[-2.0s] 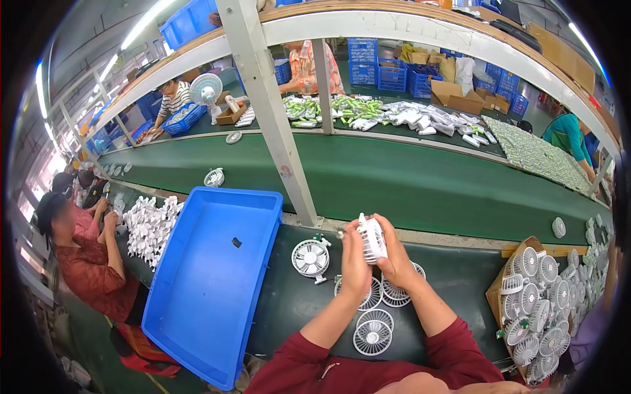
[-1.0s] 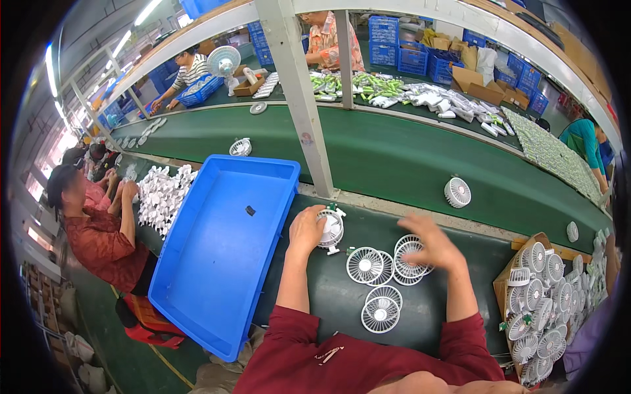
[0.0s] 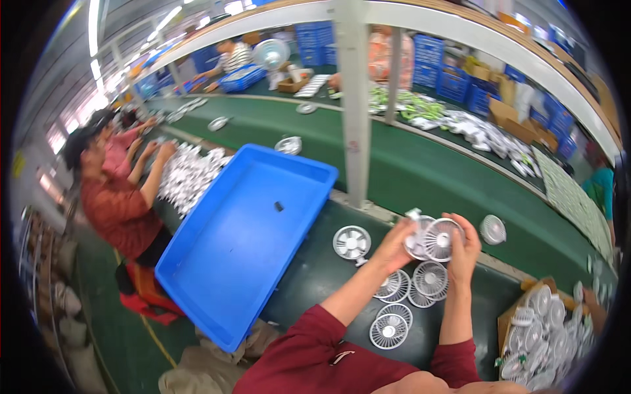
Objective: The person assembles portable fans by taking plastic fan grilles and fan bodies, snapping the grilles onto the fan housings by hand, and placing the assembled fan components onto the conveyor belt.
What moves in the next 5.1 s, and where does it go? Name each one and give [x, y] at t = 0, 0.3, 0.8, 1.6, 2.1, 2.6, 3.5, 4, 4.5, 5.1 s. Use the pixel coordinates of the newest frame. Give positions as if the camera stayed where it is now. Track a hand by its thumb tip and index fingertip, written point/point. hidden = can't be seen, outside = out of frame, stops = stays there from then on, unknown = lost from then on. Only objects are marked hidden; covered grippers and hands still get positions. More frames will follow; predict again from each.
white fan body: [421, 237] [440, 241] [427, 236] [467, 230] [536, 255] stops
white fan body: [352, 242] [352, 242] [352, 242] [352, 242] [358, 237] [406, 231] [390, 238] [462, 225] [498, 229] [498, 229]
white fan body: [288, 147] [288, 147] [288, 147] [288, 147] [288, 147] [288, 147] [288, 147] [288, 147] [288, 147] [408, 190]
round white fan grille: [443, 239] [458, 231] [435, 234] [470, 231] [532, 253] stops
round white fan grille: [385, 282] [385, 282] [385, 282] [385, 282] [385, 277] [422, 240] [401, 239] [466, 224] [508, 230] [508, 230]
round white fan grille: [395, 287] [395, 287] [395, 287] [395, 287] [395, 287] [395, 287] [395, 287] [395, 287] [387, 282] [445, 234]
left hand: [415, 222]/[421, 218] [425, 221]/[440, 225] [410, 214]/[428, 218] [392, 220]/[390, 207] [355, 223]/[354, 220] [399, 238]/[402, 220] [398, 228]/[403, 216] [420, 235]/[415, 219] [401, 180]/[391, 161] [386, 183]/[384, 176]
right hand: [453, 230]/[453, 216] [455, 239]/[454, 224] [414, 252]/[423, 220] [462, 228]/[475, 213] [386, 295]/[382, 267] [426, 241]/[426, 230] [405, 251]/[415, 219] [458, 230]/[476, 214] [375, 304]/[367, 274] [441, 230]/[433, 214]

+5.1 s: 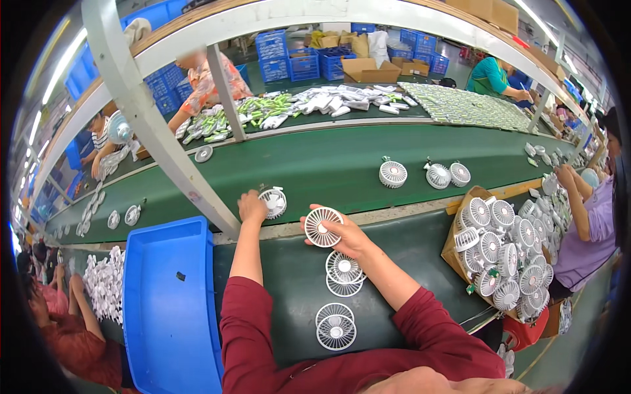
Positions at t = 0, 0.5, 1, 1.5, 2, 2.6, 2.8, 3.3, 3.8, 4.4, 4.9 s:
white fan body: [272, 203] [318, 219] [340, 227] [346, 222] [438, 168] stops
round white fan grille: [323, 227] [350, 221] [344, 227] [350, 222] [439, 166] stops
left hand: [264, 200]/[259, 194] [288, 209]/[299, 206] [287, 218]/[304, 211] [289, 222]/[286, 210] [302, 228]/[299, 218] [305, 230]/[301, 219] [305, 230]/[302, 219] [310, 232]/[305, 221] [308, 231]/[307, 220] [305, 234]/[310, 228] [309, 230]/[309, 223]
right hand: [325, 219]/[313, 207] [323, 219]/[326, 199] [304, 251]/[302, 215] [303, 232]/[302, 211] [354, 206]/[358, 196] [349, 209]/[349, 207] stops

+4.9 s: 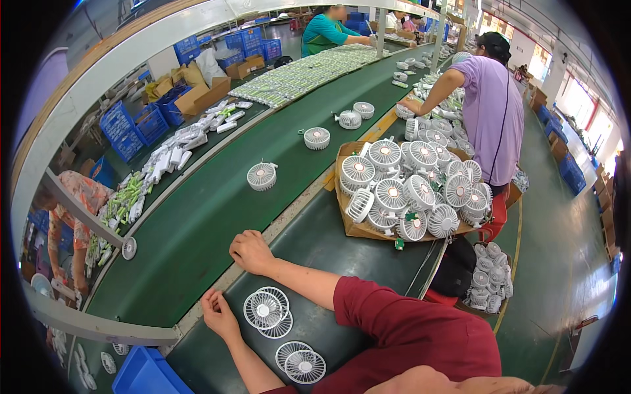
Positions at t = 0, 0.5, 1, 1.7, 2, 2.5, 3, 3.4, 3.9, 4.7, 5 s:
white fan body: [120, 348] [120, 348] [120, 348] [120, 348] [120, 348] [120, 348] [120, 348] [120, 348] [120, 348] [151, 295] [182, 284]
left hand: [217, 296]/[212, 290] [218, 300]/[215, 292] [218, 300]/[216, 292] [219, 295]/[215, 290] [223, 289]/[222, 285] [227, 289]/[224, 283] [228, 290]/[224, 284] [229, 290]/[225, 285] [228, 292]/[225, 285] [154, 287]/[144, 284] [178, 284]/[177, 286]
right hand: [235, 254]/[235, 253] [235, 252]/[236, 252] [234, 253]/[235, 253] [235, 253]/[236, 253] [240, 247]/[240, 247] [244, 242]/[243, 241] [243, 241]/[243, 239] [243, 242]/[242, 239] [243, 242]/[243, 240] [242, 247]/[241, 246] [236, 245]/[232, 240]

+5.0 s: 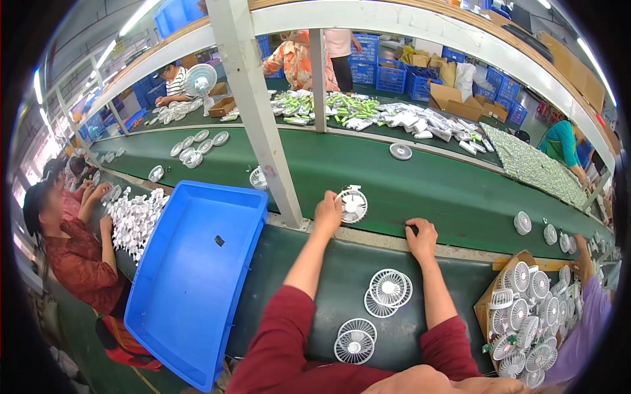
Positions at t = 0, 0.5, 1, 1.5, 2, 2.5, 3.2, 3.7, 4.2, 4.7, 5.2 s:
white fan body: [351, 206] [346, 216] [355, 212] [383, 223] [401, 212] [417, 200] [442, 209] stops
white fan body: [259, 178] [259, 178] [259, 178] [259, 178] [259, 178] [259, 178] [311, 187] [337, 208] [357, 231] [359, 234] [355, 231]
round white fan grille: [400, 151] [406, 153] [404, 193] [386, 220] [405, 209] [421, 198] [444, 208] stops
round white fan grille: [388, 288] [388, 288] [388, 288] [388, 288] [388, 288] [388, 288] [388, 288] [385, 280] [391, 235] [365, 235] [360, 231]
left hand: [337, 199]/[333, 200] [342, 210]/[340, 205] [342, 205]/[352, 200] [367, 207]/[391, 207] [373, 200]/[386, 201] [392, 214]/[385, 199] [326, 176]/[314, 164] [333, 200]/[331, 195] [354, 217]/[362, 214] [349, 217]/[365, 214] [356, 232]/[355, 212]
right hand: [407, 228]/[408, 223] [395, 172]/[404, 161] [405, 190]/[406, 188] [406, 218]/[406, 205] [380, 235]/[391, 199] [395, 220]/[391, 197] [394, 286]/[397, 255] [378, 286]/[376, 264] [394, 229]/[398, 212] [359, 255]/[371, 217] [369, 252]/[377, 214]

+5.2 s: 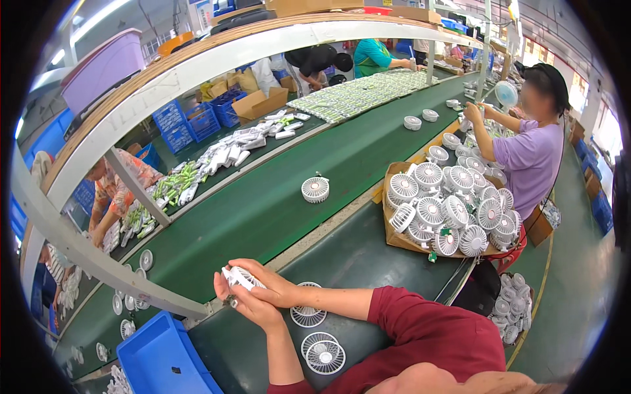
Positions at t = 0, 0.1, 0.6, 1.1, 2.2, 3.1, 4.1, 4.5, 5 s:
white fan body: [243, 281] [244, 279] [278, 224] [345, 170] stops
round white fan grille: [246, 278] [247, 276] [282, 221] [346, 168] stops
left hand: [231, 287]/[221, 273] [232, 289]/[219, 276] [262, 270]/[249, 261] [271, 272]/[263, 265] [263, 279]/[259, 271] [264, 279]/[260, 271] [265, 278]/[261, 270] [271, 274]/[266, 266] [271, 274]/[266, 267]
right hand: [252, 293]/[235, 260] [251, 288]/[233, 262] [279, 236]/[281, 211] [282, 250]/[277, 245] [272, 260]/[270, 255] [272, 260]/[271, 256] [273, 260]/[271, 256] [278, 255]/[275, 252] [278, 255]/[276, 252]

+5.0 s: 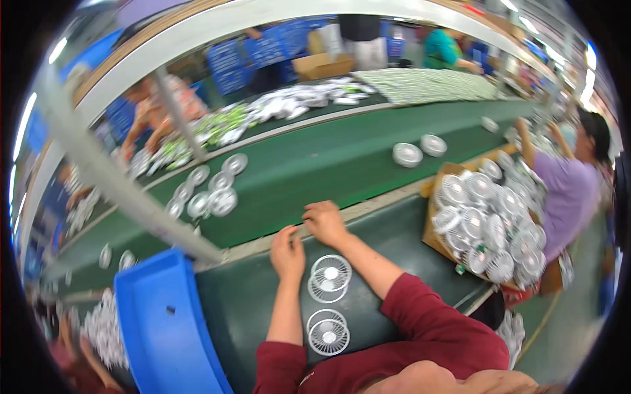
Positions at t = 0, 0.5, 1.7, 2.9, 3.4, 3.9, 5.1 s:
white fan body: [149, 251] [149, 251] [149, 251] [149, 251] [149, 251] [149, 251] [269, 235]
left hand: [297, 239]/[294, 230] [291, 241]/[289, 233] [289, 242]/[287, 233] [299, 239]/[297, 231] [302, 237]/[299, 228] [295, 239]/[292, 230] [254, 218]/[255, 212]
right hand: [309, 221]/[308, 217] [303, 225]/[303, 221] [359, 230]/[348, 216] [456, 345]/[470, 337] [515, 345]/[535, 332] [333, 192]/[317, 173] [280, 193]/[280, 178]

